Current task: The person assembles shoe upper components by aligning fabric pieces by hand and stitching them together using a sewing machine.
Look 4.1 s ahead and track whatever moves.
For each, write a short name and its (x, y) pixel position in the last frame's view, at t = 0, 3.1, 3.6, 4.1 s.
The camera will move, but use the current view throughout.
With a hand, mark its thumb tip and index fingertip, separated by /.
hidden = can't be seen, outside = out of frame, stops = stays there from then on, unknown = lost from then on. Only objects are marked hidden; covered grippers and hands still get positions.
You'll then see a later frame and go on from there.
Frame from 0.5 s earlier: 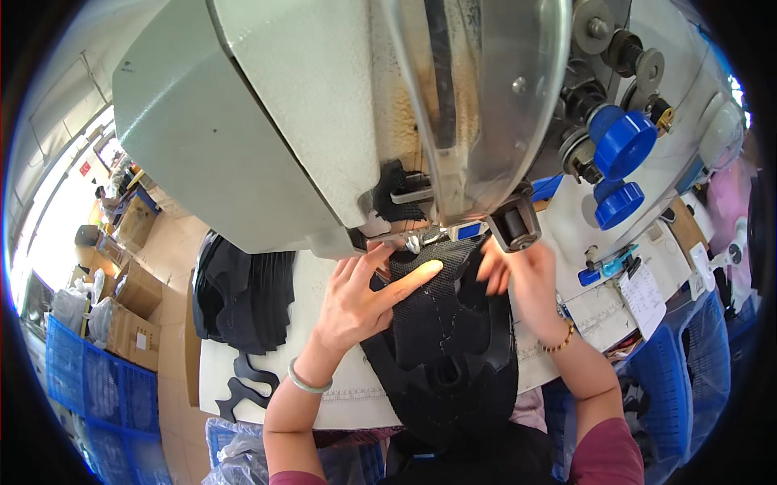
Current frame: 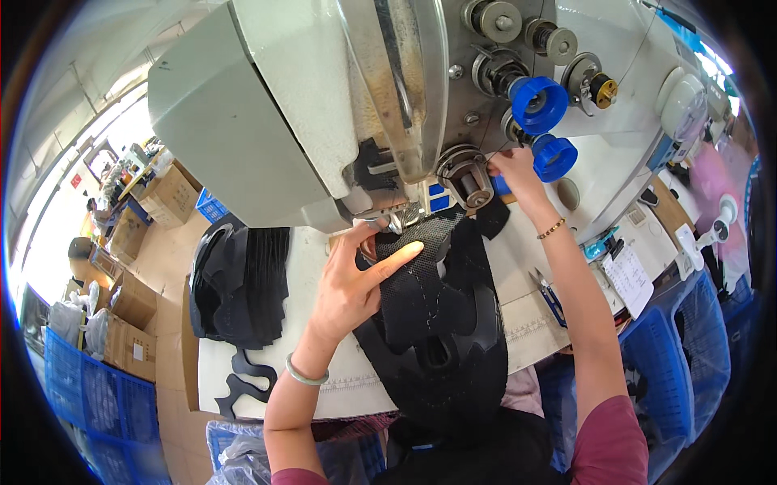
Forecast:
black mesh shoe upper with overlay: (427, 276) (423, 349) stops
right hand: (481, 151)/(484, 147) outside outside outside

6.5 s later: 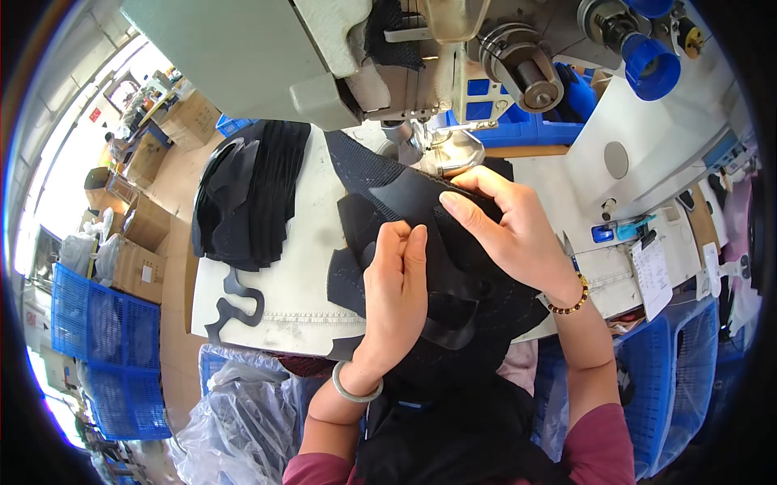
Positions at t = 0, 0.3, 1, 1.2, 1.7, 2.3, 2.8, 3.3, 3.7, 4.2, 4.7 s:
black mesh shoe upper with overlay: (431, 236) (432, 282) (476, 207) (470, 208) (454, 202) (464, 202) (461, 200) (459, 199) stops
left hand: (420, 238)/(411, 238) (259, 432)/(228, 396) (425, 191)/(415, 158) (429, 195)/(411, 175) (408, 194)/(393, 184) (407, 204)/(392, 191) (409, 200)/(387, 178) (415, 207)/(377, 151) (423, 183)/(411, 170) (430, 191)/(422, 177) (437, 194)/(431, 174)
right hand: (451, 207)/(454, 192) (436, 230)/(437, 219) (507, 265)/(528, 270) (487, 250)/(495, 230) (485, 233)/(496, 232) (483, 244)/(515, 228) (485, 234)/(501, 219) (476, 237)/(472, 220) (488, 212)/(489, 197) (485, 204)/(494, 199) (486, 181)/(507, 177)

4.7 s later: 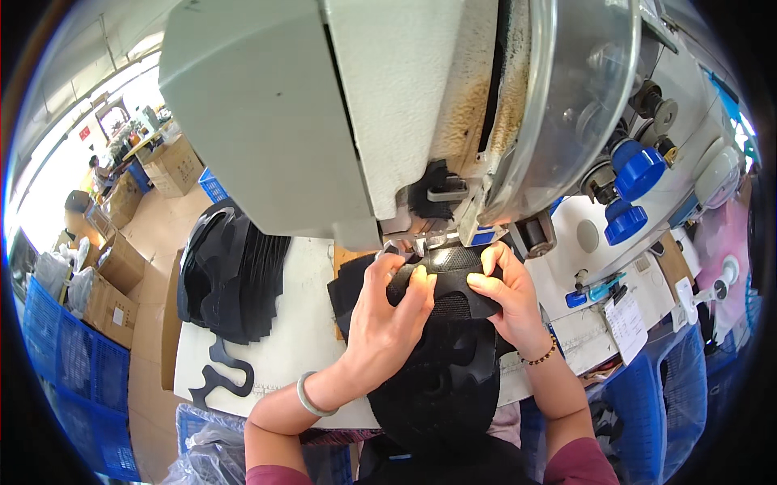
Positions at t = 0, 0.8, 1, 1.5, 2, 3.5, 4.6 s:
black mesh shoe upper with overlay: (447, 285) (445, 286) (444, 284) (476, 297) (468, 308) (455, 315) (451, 312)
left hand: (426, 289)/(423, 274) (419, 285)/(417, 270) (415, 287)/(411, 269) (414, 315)/(433, 281) (401, 309)/(432, 279) (484, 359)/(476, 348) (454, 344)/(425, 339)
right hand: (471, 276)/(488, 269) (467, 273)/(486, 270) (466, 268)/(485, 265) (438, 329)/(445, 309) (513, 274)/(523, 285) (494, 328)/(505, 319) (492, 323)/(479, 305)

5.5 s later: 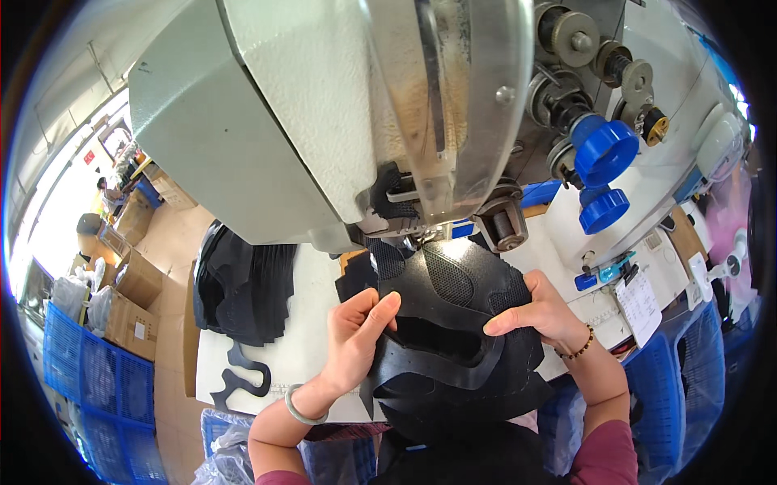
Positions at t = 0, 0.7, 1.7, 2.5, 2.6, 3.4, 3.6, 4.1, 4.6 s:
black mesh shoe upper with overlay: (447, 315) (443, 308) (445, 289) (424, 298) (424, 299) (422, 292) (423, 291) (426, 288) (438, 274)
left hand: (393, 296)/(386, 328) (387, 271)/(381, 304) (415, 328)/(417, 282) (391, 294)/(404, 269) (391, 295)/(404, 271) (392, 292)/(401, 265) (395, 289)/(402, 263) (397, 288)/(402, 261) (411, 297)/(407, 263)
right hand: (489, 328)/(482, 313) (480, 316)/(469, 285) (435, 309)/(431, 291) (415, 284)/(413, 275) (415, 284)/(413, 276) (427, 292)/(417, 304) (431, 289)/(419, 295) (433, 282)/(427, 290) (453, 256)/(448, 269)

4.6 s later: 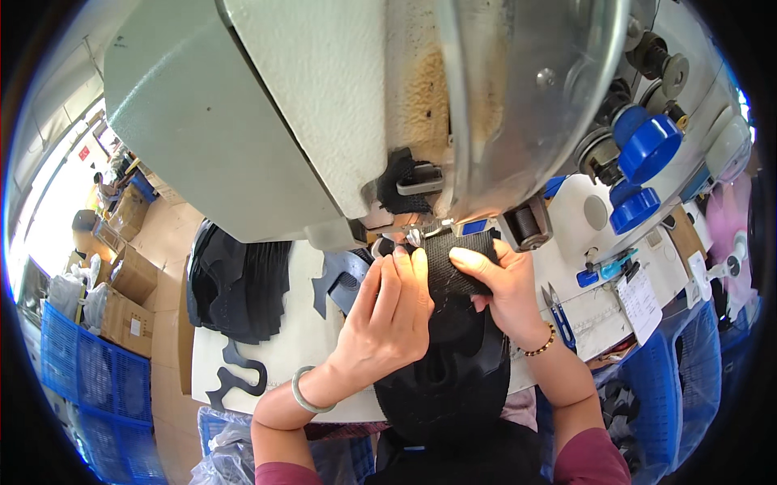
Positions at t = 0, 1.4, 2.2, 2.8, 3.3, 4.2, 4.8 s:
black mesh shoe upper with overlay: (443, 269) (438, 286) (414, 293) (411, 295) (415, 303) (428, 306) (447, 280)
left hand: (414, 294)/(411, 258) (392, 297)/(408, 265) (372, 287)/(398, 268) (372, 292)/(404, 264) (380, 294)/(406, 262) (394, 303)/(408, 254) (418, 291)/(411, 257)
right hand: (458, 250)/(453, 264) (421, 308)/(414, 295) (416, 302)/(408, 302) (423, 290)/(415, 303) (420, 310)/(414, 344) (436, 290)/(429, 309) (457, 260)/(441, 261)

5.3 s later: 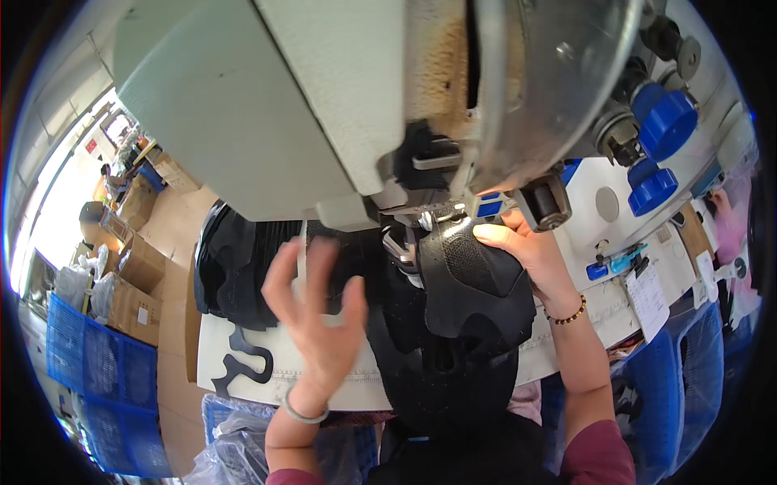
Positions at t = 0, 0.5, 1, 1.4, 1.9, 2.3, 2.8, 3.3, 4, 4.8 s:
black mesh shoe upper with overlay: (447, 273) (432, 286) (434, 286) (440, 286) (447, 278) (444, 271) (444, 277) (439, 271) (436, 270) (437, 264)
left hand: (352, 281)/(330, 242) (375, 308)/(398, 280) (419, 314)/(438, 304) (412, 315)/(433, 308) (412, 295)/(435, 283) (403, 277)/(422, 268) (411, 279)/(423, 264) (401, 273)/(403, 258) (422, 291)/(441, 278) (422, 298)/(439, 287)
right hand: (479, 229)/(470, 235) (518, 248)/(517, 273) (512, 258)/(532, 274) (499, 272)/(535, 288) (496, 249)/(500, 243) (490, 238)/(494, 232) (493, 246)/(492, 249) (481, 254)/(484, 283) (459, 286)/(448, 283) (482, 222)/(485, 235)

